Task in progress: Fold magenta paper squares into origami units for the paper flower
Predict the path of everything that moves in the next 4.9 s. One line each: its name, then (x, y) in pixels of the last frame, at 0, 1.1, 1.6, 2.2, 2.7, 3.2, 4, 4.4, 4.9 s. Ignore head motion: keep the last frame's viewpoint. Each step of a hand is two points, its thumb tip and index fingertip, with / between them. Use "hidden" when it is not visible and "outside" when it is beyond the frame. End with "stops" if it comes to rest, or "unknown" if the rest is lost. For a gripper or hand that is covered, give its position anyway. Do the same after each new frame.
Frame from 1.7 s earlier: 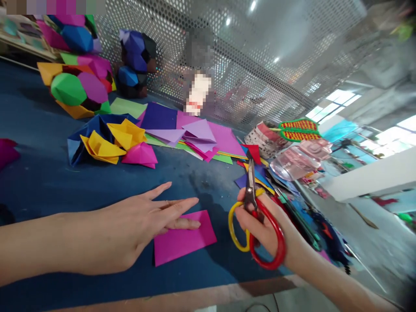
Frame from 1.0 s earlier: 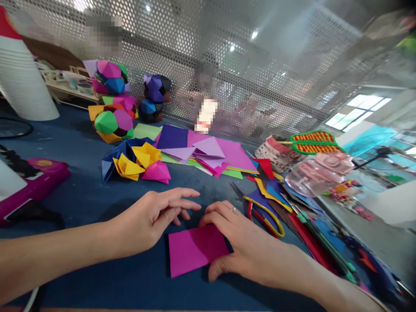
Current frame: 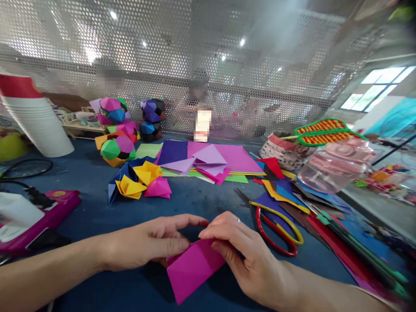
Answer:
magenta paper square: (194, 268) (199, 237) (198, 237) (198, 233) (199, 244) (201, 247) (200, 254) stops
left hand: (199, 241)/(211, 225) (176, 233)/(187, 231) (168, 234)/(186, 236) (180, 243)/(193, 247) (182, 241)/(189, 239) (186, 243)/(193, 224) (181, 242)/(189, 231) (183, 242)/(191, 229) (188, 240)/(190, 234)
right hand: (217, 244)/(200, 239) (226, 222)/(222, 236) (213, 256)/(206, 238) (214, 247)/(208, 239) (213, 242)/(213, 237) (206, 251)/(215, 239) (207, 248)/(220, 259) (205, 242)/(221, 258) (203, 244)/(220, 256)

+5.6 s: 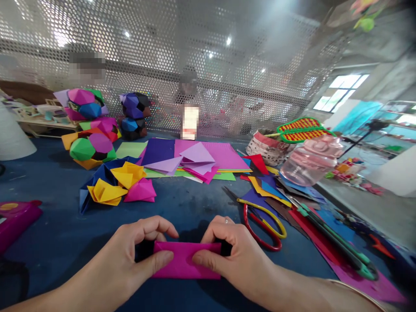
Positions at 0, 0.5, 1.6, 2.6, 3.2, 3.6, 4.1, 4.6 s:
magenta paper square: (185, 260) (184, 263) (189, 258) (186, 260) (184, 258) (186, 250) stops
red and yellow handled scissors: (258, 218) (258, 218) (258, 218) (258, 218) (258, 218) (258, 218) (253, 216) (221, 232)
left hand: (172, 248)/(173, 240) (172, 247)/(172, 255) (151, 277)/(184, 291) (151, 284)/(181, 294) unknown
right hand: (191, 256)/(203, 259) (191, 255)/(203, 262) (196, 249)/(196, 242) (200, 286)/(188, 227) (204, 273)/(193, 236) (210, 236)/(202, 229) (260, 220)/(248, 199) (202, 213)/(203, 210)

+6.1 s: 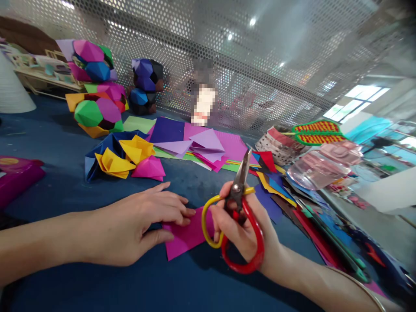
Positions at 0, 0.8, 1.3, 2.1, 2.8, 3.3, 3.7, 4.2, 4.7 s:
magenta paper square: (188, 232) (171, 238) (192, 231) (191, 238) (168, 238) (172, 237) (196, 231) (203, 235) (196, 226)
red and yellow handled scissors: (235, 220) (202, 231) (253, 209) (258, 201) stops
left hand: (170, 233)/(190, 230) (163, 221)/(190, 210) (166, 223)/(189, 207) (177, 207)/(186, 196) (185, 228)/(196, 205) unknown
right hand: (213, 205)/(220, 198) (177, 218)/(184, 212) (234, 198)/(238, 193) (197, 246)/(193, 218) (199, 220)/(179, 215) (206, 248)/(196, 250) (228, 239)/(218, 245) (219, 261)/(211, 250) (204, 235)/(216, 242)

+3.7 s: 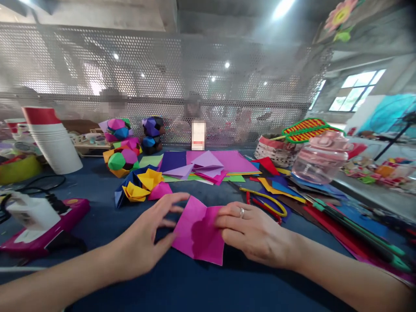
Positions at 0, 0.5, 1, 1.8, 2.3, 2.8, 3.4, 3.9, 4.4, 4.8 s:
magenta paper square: (200, 231) (208, 235) (203, 230) (202, 227) (203, 230) (204, 231) (206, 230) (204, 230) (211, 229) (212, 230)
left hand: (177, 231)/(190, 199) (180, 279)/(214, 258) (178, 263)/(208, 263) (188, 248)/(210, 250) (195, 242)/(209, 253) (195, 250)/(211, 259) (185, 265)/(211, 258) (177, 238)/(198, 248) (206, 237)/(200, 238) (200, 236)/(198, 234)
right hand: (226, 232)/(223, 243) (224, 255)/(217, 247) (210, 237)/(220, 241) (215, 239)/(222, 241) (215, 237)/(223, 241) (216, 237)/(214, 226) (230, 235)/(210, 242) (225, 254)/(206, 256) (228, 263)/(207, 264) (225, 260)/(205, 261)

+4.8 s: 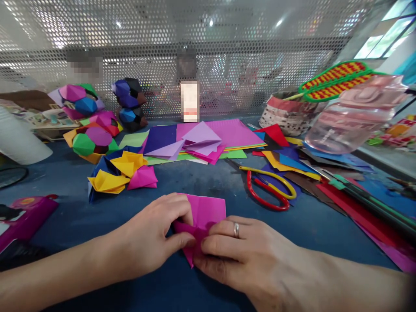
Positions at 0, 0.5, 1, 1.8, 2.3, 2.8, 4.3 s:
magenta paper square: (201, 225) (200, 226) (199, 222) (197, 221) (197, 221) (196, 220) (192, 223)
left hand: (188, 231)/(184, 232) (188, 232)/(185, 225) (192, 242)/(182, 217) (192, 223)/(174, 202) (190, 247)/(178, 215) (186, 224)/(178, 206) (177, 262)/(189, 283)
right hand: (215, 268)/(191, 265) (214, 260)/(192, 260) (193, 252)/(203, 260) (193, 254)/(195, 259) (194, 251)/(192, 258) (193, 251)/(197, 257) (205, 236)/(207, 233)

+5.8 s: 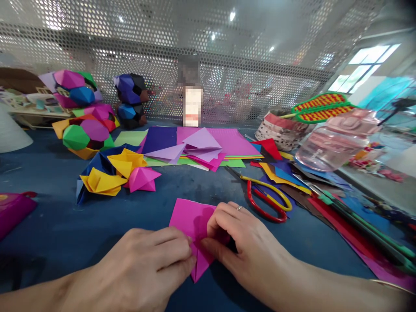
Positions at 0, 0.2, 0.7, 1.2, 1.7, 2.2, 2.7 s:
magenta paper square: (195, 234) (195, 234) (196, 230) (200, 231) (206, 237) (199, 239) (198, 243)
left hand: (189, 257)/(200, 270) (189, 267)/(200, 265) (187, 273)/(205, 270) (198, 286)/(206, 279) (195, 270)/(201, 265) (184, 260)/(189, 262) (182, 280)/(187, 279)
right hand: (208, 237)/(216, 244) (207, 235)/(214, 244) (212, 236)/(210, 232) (216, 223)/(211, 211) (224, 216)/(216, 211) (224, 247)/(204, 246) (221, 267)/(214, 275)

